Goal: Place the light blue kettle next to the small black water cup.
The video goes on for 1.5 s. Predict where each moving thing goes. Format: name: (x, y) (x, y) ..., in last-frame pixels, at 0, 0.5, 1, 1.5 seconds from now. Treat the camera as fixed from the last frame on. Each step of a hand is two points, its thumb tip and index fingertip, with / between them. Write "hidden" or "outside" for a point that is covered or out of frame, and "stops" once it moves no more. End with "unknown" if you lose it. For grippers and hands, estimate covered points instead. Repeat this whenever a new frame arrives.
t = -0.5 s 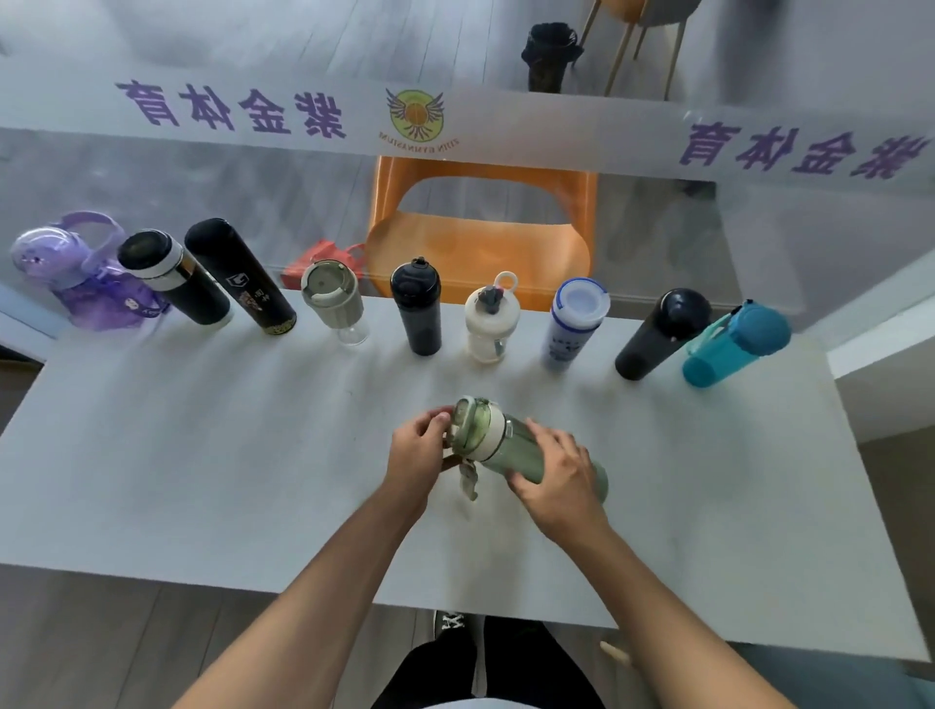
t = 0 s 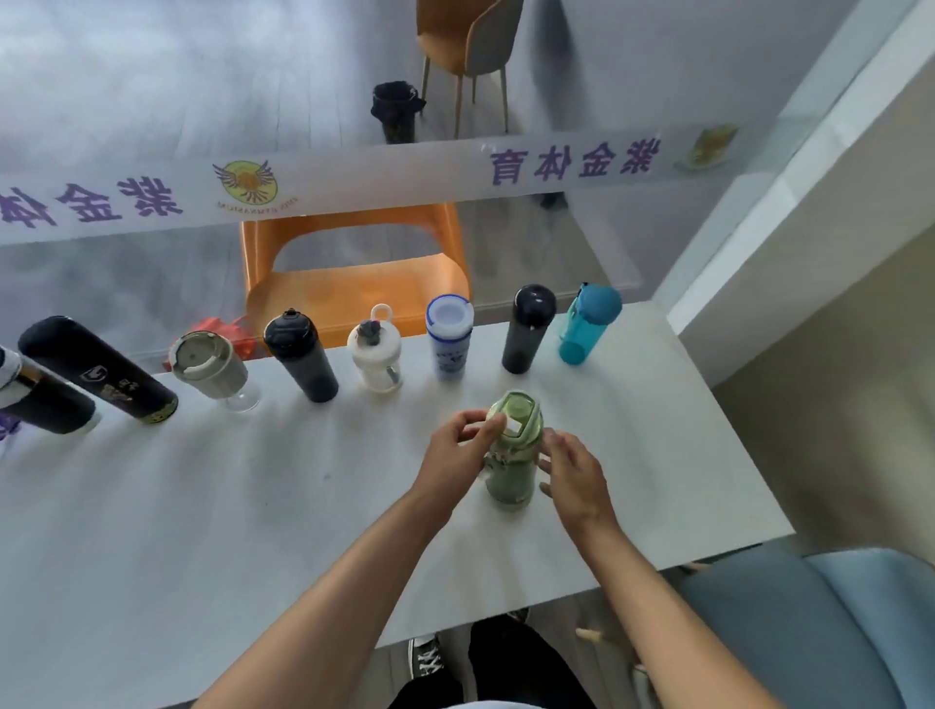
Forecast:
green water bottle: (513, 452) (617, 405) (687, 315) (691, 284)
left hand: (503, 417)/(502, 421) (620, 383)/(609, 371) (675, 321)/(671, 302) (679, 295)/(673, 274)
right hand: (542, 429)/(530, 438) (643, 379)/(630, 373) (702, 294)/(689, 301) (709, 265)/(693, 269)

